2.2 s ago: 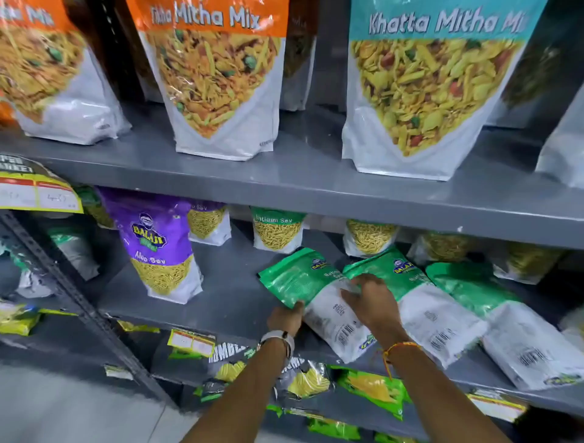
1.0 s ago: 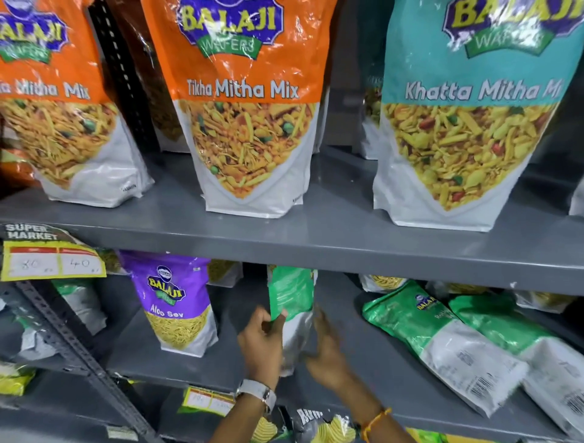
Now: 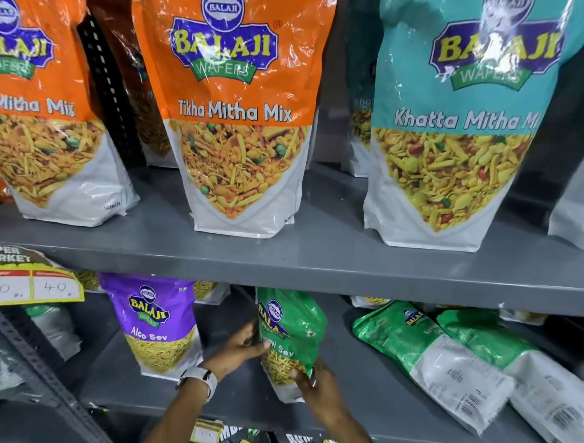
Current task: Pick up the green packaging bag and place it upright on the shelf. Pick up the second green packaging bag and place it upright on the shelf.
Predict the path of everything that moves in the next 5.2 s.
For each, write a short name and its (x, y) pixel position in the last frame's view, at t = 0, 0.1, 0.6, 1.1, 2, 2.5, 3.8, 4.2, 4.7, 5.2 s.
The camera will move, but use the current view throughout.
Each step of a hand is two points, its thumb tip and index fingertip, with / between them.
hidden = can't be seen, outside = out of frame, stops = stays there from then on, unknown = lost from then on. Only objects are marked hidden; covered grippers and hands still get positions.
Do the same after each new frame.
green Ratlami Sev pouch: (288, 343) (291, 342) (282, 336) (272, 333) (265, 334) stops
green Ratlami Sev pouch: (433, 364) (433, 364) (433, 364) (433, 364) (418, 363) (433, 369) (414, 342) (411, 348) (406, 345) (417, 346)
left hand: (275, 348)/(269, 321) (276, 347)/(269, 324) (269, 346)/(261, 337) (269, 351)/(248, 332) (370, 370)/(368, 393) (426, 366)/(423, 383) (422, 348)/(403, 331) (368, 316)/(378, 317) (383, 326)/(389, 329) (397, 347)/(384, 347)
right hand: (289, 364)/(300, 344) (291, 362)/(303, 346) (297, 353)/(299, 348) (316, 338)/(310, 345) (451, 343)/(462, 350) (462, 354)/(469, 370) (400, 362)/(427, 342) (420, 352)/(421, 341) (427, 346)/(431, 343) (426, 379)/(419, 349)

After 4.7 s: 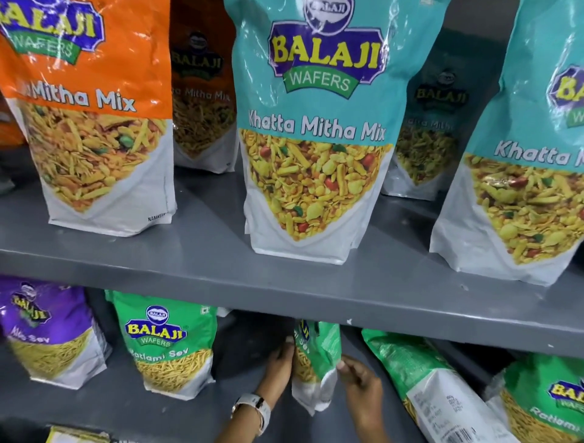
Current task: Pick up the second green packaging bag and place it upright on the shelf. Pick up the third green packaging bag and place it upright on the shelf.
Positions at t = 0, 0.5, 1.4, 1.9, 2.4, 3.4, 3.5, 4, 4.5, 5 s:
green Ratlami Sev pouch: (436, 391) (436, 391) (436, 391) (424, 405) (439, 402) (417, 376) (424, 375) (441, 384) stops
left hand: (293, 343)/(301, 347) (292, 367)/(290, 365) (296, 372)/(278, 361) (307, 418)/(297, 417) (442, 401)/(430, 425) (403, 383)/(392, 388) (413, 386)/(400, 384) (396, 414)/(414, 383) (400, 348)/(401, 342) (423, 371)/(382, 337)
right hand: (336, 366)/(334, 363) (318, 402)/(328, 369) (322, 396)/(327, 374) (445, 381)/(451, 394) (451, 377)/(453, 388) (422, 392)/(440, 352) (414, 389)/(454, 364) (420, 402)/(445, 369) (445, 396)/(453, 395) (451, 382)/(454, 389)

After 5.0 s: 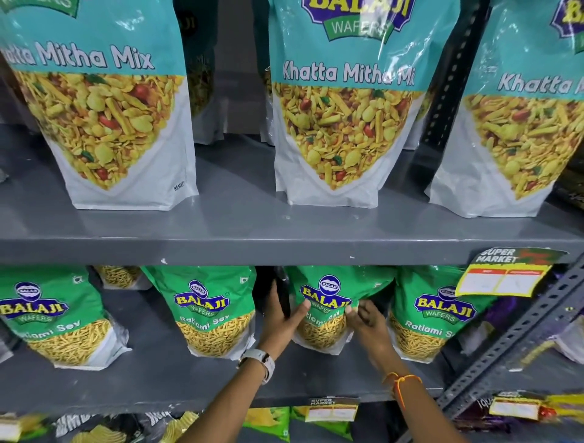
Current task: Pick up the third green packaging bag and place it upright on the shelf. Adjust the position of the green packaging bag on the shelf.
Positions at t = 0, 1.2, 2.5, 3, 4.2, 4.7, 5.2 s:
green Ratlami Sev pouch: (53, 317) (53, 317) (53, 317) (53, 317) (53, 317) (79, 306) (77, 311)
green Ratlami Sev pouch: (210, 311) (210, 311) (206, 305) (208, 307) (223, 304) stops
left hand: (312, 300)/(284, 278) (308, 341)/(293, 320) (190, 339)/(179, 322) (192, 342)/(179, 329) (56, 339)/(30, 322) (62, 349)/(60, 329) (62, 354)/(52, 335)
right hand: (343, 307)/(349, 313) (327, 342)/(333, 325) (210, 343)/(225, 341) (213, 347)/(231, 332) (99, 353)/(139, 325) (103, 341)/(121, 331) (102, 345)/(109, 330)

